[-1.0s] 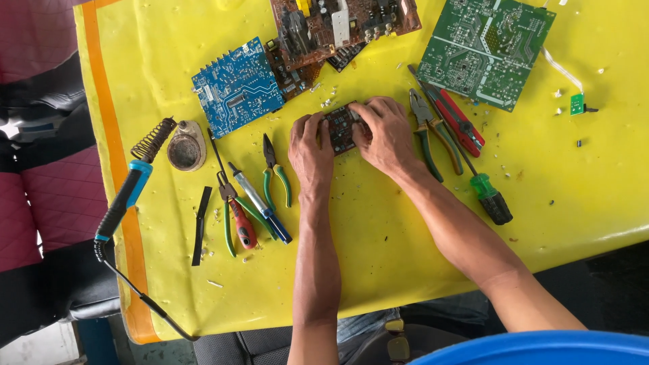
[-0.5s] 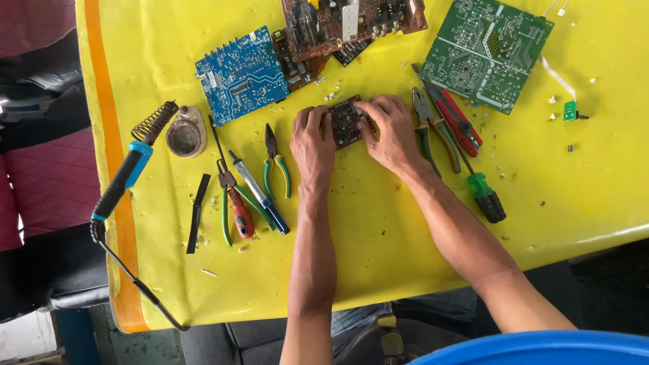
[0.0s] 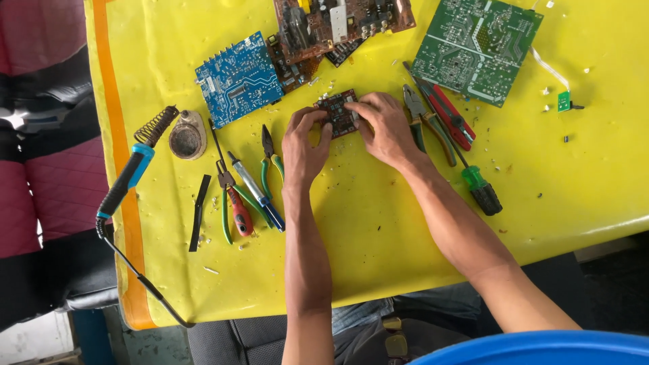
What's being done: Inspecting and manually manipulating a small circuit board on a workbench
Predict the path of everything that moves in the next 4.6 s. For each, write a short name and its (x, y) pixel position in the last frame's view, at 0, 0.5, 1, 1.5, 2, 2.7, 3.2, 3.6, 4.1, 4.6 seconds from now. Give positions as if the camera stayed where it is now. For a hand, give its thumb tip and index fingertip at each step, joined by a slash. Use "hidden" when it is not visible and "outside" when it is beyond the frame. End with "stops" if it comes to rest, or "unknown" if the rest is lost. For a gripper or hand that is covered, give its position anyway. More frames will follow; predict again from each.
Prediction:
left hand: (328, 125)/(326, 115) (333, 135)/(330, 127) (334, 137)/(331, 131) (335, 138)/(331, 130) (337, 140)/(331, 129) (342, 139)/(330, 119) (346, 136)/(332, 117) (348, 131)/(335, 107) (337, 118)/(337, 110) (338, 118)/(338, 116)
right hand: (359, 121)/(348, 108) (357, 119)/(349, 105) (356, 118)/(347, 106) (355, 120)/(347, 105) (354, 119)/(346, 101) (353, 120)/(350, 94) (353, 117)/(350, 99) (348, 117)/(345, 108) stops

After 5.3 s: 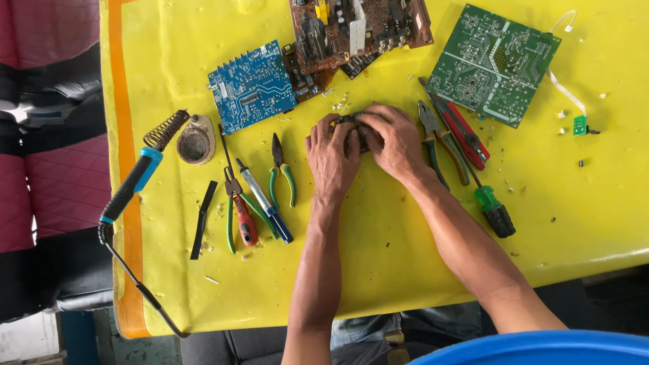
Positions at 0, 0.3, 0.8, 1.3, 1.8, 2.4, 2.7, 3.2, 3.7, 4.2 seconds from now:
small red circuit board with dark components: (353, 132) (356, 132) (356, 134) (356, 134) (358, 133) (357, 130) (355, 135) (355, 139) (355, 138) (369, 134)
left hand: (354, 133)/(352, 131) (356, 135)/(349, 131) (344, 133)/(347, 126) (347, 132)/(348, 125) (358, 155)/(348, 130) (352, 139)/(346, 130) (344, 135)/(337, 129) (343, 136)/(331, 132) (342, 141)/(330, 136) (355, 148)/(351, 158)
right hand: (363, 129)/(359, 121) (362, 128)/(360, 123) (366, 132)/(360, 118) (365, 132)/(362, 123) (369, 152)/(358, 119) (371, 131)/(365, 114) (374, 127)/(373, 112) (374, 129)/(375, 113) (369, 143)/(372, 115) (389, 113)/(393, 88)

